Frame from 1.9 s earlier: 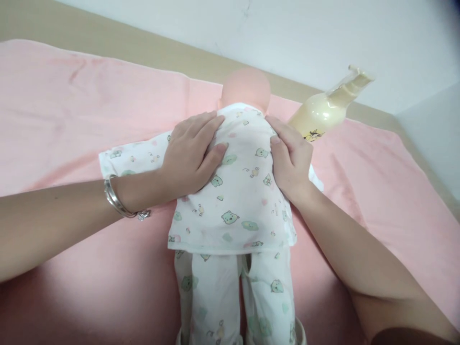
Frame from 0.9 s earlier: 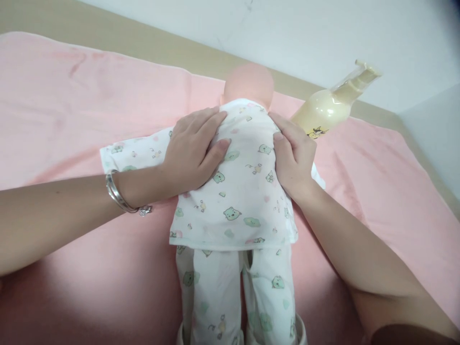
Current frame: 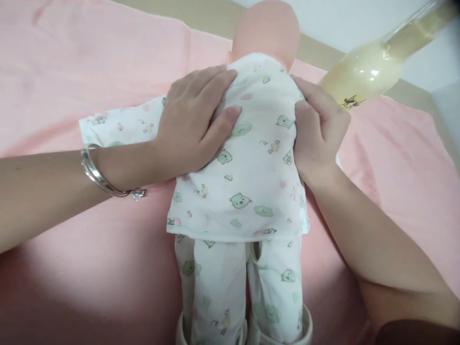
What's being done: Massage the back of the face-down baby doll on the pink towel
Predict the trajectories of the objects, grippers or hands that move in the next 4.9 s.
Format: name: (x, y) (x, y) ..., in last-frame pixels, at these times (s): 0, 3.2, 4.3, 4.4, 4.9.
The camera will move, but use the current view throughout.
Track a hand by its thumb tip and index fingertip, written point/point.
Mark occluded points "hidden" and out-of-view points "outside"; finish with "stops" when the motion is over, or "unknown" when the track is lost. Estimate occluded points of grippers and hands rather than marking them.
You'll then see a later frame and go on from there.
left hand: (237, 109)/(242, 81) (234, 122)/(245, 82) (233, 123)/(242, 77) (233, 122)/(237, 72) (232, 128)/(247, 75)
right hand: (300, 108)/(277, 84) (287, 95)/(279, 72) (273, 113)/(274, 83) (276, 111)/(271, 87) (276, 119)/(268, 80)

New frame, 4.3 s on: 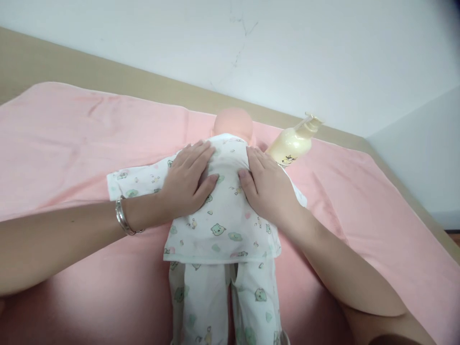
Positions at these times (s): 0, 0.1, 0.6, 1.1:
right hand: (240, 170)/(242, 149) (241, 169)/(240, 152) (240, 176)/(236, 151) (233, 184)/(228, 154)

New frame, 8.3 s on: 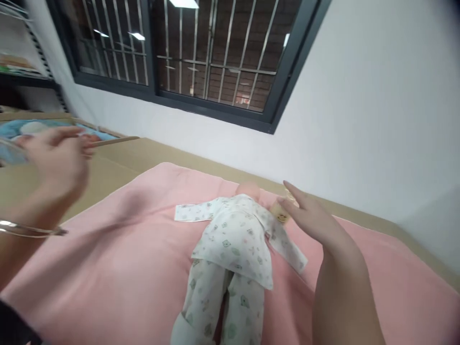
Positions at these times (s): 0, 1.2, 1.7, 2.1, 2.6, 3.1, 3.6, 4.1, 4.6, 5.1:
right hand: (280, 198)/(283, 184) (238, 205)/(247, 186) unknown

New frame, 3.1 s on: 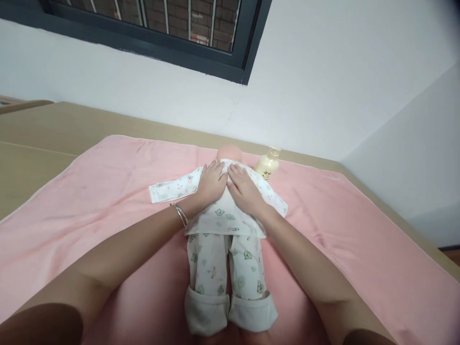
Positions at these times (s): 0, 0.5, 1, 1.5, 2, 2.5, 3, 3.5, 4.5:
left hand: (224, 174)/(227, 164) (222, 174)/(227, 168) (222, 177)/(228, 169) (223, 171)/(223, 168) (222, 172)/(224, 172) (223, 172)/(223, 168) (222, 173)/(223, 166) (223, 172)/(223, 173) (224, 173)/(224, 170)
right hand: (228, 183)/(228, 170) (228, 187)/(224, 174) (229, 186)/(231, 174) (230, 182)/(236, 170) (230, 177)/(233, 171) (230, 176)/(233, 169) (230, 175)/(234, 164) (232, 177)/(233, 173) (231, 174)/(234, 179)

